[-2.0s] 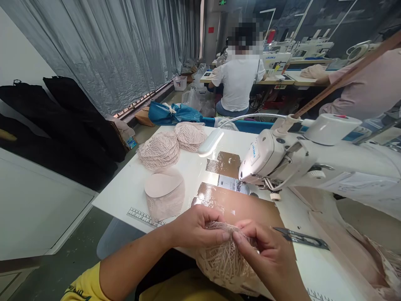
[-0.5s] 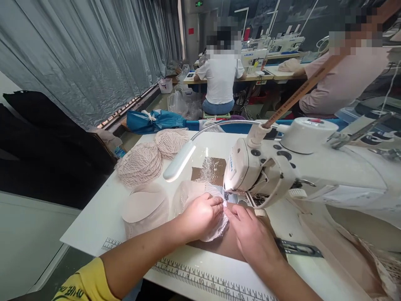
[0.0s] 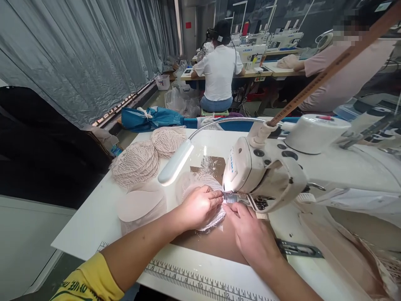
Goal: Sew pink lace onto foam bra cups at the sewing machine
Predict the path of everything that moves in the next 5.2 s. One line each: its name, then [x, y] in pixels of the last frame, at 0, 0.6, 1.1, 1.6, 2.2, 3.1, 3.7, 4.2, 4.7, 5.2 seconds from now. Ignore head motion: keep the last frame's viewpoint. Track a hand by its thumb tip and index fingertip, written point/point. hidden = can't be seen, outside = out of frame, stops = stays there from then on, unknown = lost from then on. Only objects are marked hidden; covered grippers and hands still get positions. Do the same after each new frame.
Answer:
pink foam bra cup with lace: [200, 201] [202, 194] [205, 258] [211, 249] [199, 220] [197, 221] [197, 217] [197, 218] [198, 213] [200, 192]
left hand: [222, 206]/[225, 203] [208, 202]/[217, 196] [215, 234]/[223, 228] [223, 233]/[226, 209] [210, 219]/[222, 210] [209, 217]/[208, 221] [219, 240]/[225, 235] [215, 227]/[225, 218] [211, 218]/[224, 209] [216, 205]/[225, 200]
right hand: [244, 220]/[225, 206] [242, 220]/[225, 207] [241, 225]/[227, 218] [242, 219]/[227, 207] [243, 217]/[229, 207] [248, 256]/[225, 240] [249, 255]/[226, 240] [251, 250]/[227, 233] [249, 240]/[227, 230] [244, 223]/[226, 208]

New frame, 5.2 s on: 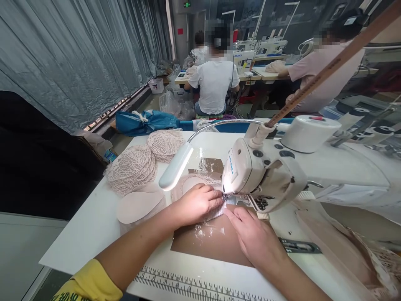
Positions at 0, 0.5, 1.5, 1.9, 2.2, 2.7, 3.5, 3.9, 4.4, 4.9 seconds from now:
pink foam bra cup with lace: [199, 195] [200, 188] [200, 220] [201, 219] [201, 214] [202, 205] [202, 196] stops
left hand: [216, 207]/[225, 201] [215, 204]/[224, 202] [215, 212]/[205, 211] [220, 218]/[225, 207] [219, 215]/[225, 206] [217, 214]/[225, 206] [217, 207]/[223, 199] [220, 224]/[222, 210] [220, 221]/[225, 211] [220, 220]/[225, 209]
right hand: [244, 223]/[226, 210] [244, 216]/[225, 204] [239, 215]/[227, 206] [239, 217]/[225, 207] [241, 216]/[225, 205] [239, 215]/[225, 205] [239, 215]/[224, 205] [238, 213]/[228, 203] [239, 218]/[224, 208] [239, 223]/[223, 213]

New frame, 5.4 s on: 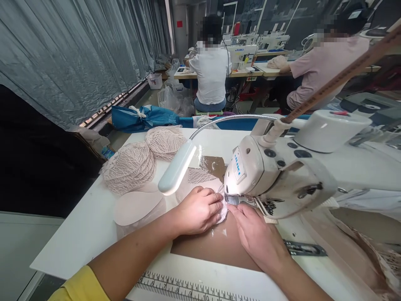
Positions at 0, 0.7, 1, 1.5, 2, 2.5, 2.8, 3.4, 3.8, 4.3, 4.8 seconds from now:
pink foam bra cup with lace: [202, 194] [201, 194] [200, 193] [201, 190] [197, 179] [189, 176] stops
pink foam bra cup with lace: [139, 211] [139, 211] [139, 211] [139, 211] [139, 211] [137, 223] [171, 257] [216, 257] [216, 276] [218, 260] [216, 248]
left hand: [222, 215]/[224, 208] [225, 218]/[225, 216] [225, 221]/[225, 215] [219, 211]/[224, 208] [206, 190]/[213, 184] [151, 221]/[147, 209] outside/[182, 271] [211, 234]/[209, 217] [206, 268]/[193, 264] [214, 219]/[213, 214] [223, 234]/[224, 215]
right hand: [244, 215]/[228, 205] [242, 222]/[227, 211] [243, 221]/[227, 211] [243, 219]/[226, 207] [238, 219]/[226, 209] [238, 224]/[228, 215] [236, 224]/[227, 215] [235, 240]/[232, 244] [243, 232]/[235, 225] [234, 240]/[233, 244] [236, 226]/[228, 216]

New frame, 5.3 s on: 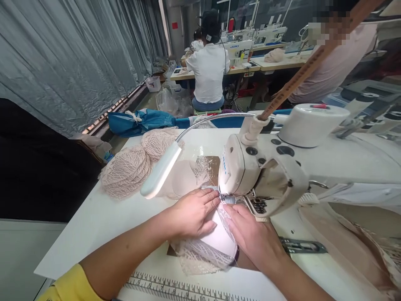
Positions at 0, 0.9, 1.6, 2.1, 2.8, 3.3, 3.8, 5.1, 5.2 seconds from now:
pink foam bra cup with lace: [207, 232] [200, 224] [198, 220] [198, 217] [199, 211] [199, 208] [199, 204] stops
left hand: [216, 225]/[220, 200] [214, 223]/[217, 209] [211, 221]/[224, 212] [213, 216]/[224, 206] [213, 210]/[223, 205] [213, 209]/[220, 198] [207, 219]/[201, 218] [210, 227]/[221, 213] [211, 227]/[222, 211]
right hand: [231, 217]/[224, 205] [239, 220]/[223, 210] [237, 218]/[223, 209] [237, 214]/[222, 205] [237, 215]/[223, 207] [236, 213]/[222, 204] [238, 218]/[225, 211] [244, 226]/[222, 212] [243, 224]/[222, 210]

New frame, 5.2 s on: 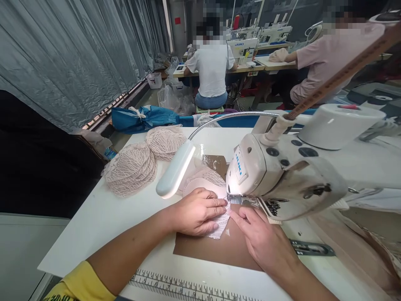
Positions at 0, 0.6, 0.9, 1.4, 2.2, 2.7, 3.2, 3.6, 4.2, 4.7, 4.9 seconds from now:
pink foam bra cup with lace: [206, 201] [206, 198] [206, 197] [206, 198] [206, 196] [205, 190] [204, 188] [203, 191] [211, 210] stops
left hand: [219, 228]/[229, 211] [217, 225]/[225, 216] [217, 230]/[225, 224] [219, 232]/[225, 227] [222, 215]/[228, 205] [222, 212]/[230, 207] [215, 206]/[226, 198] [220, 214]/[217, 197] [228, 233]/[230, 209] [211, 247]/[226, 226] [213, 228]/[213, 230]
right hand: [251, 225]/[229, 211] [246, 229]/[226, 221] [247, 232]/[226, 227] [245, 236]/[225, 229] [245, 235]/[229, 233] [248, 220]/[230, 211] [246, 218]/[228, 204] [246, 217]/[232, 204] [246, 221]/[230, 211] [246, 219]/[231, 209] [243, 219]/[232, 212]

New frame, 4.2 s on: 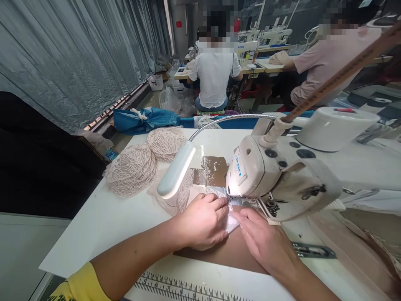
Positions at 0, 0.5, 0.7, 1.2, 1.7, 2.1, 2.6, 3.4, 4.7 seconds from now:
pink foam bra cup with lace: [211, 211] [210, 210] [208, 210] [202, 208] [205, 210] [209, 210] [209, 208] [206, 204] [204, 214]
left hand: [228, 234]/[230, 210] [211, 248]/[226, 227] [213, 229]/[213, 231] [216, 214]/[203, 219] [212, 245]/[210, 228] [217, 242]/[217, 241] [220, 229]/[219, 231] [223, 225]/[219, 229] [197, 193]/[201, 176]
right hand: [246, 223]/[230, 212] [246, 220]/[231, 211] [242, 220]/[232, 214] [231, 219]/[227, 210] [240, 234]/[230, 231] [240, 248]/[251, 264] [249, 225]/[234, 218] [233, 225]/[230, 232] [240, 233]/[225, 226]

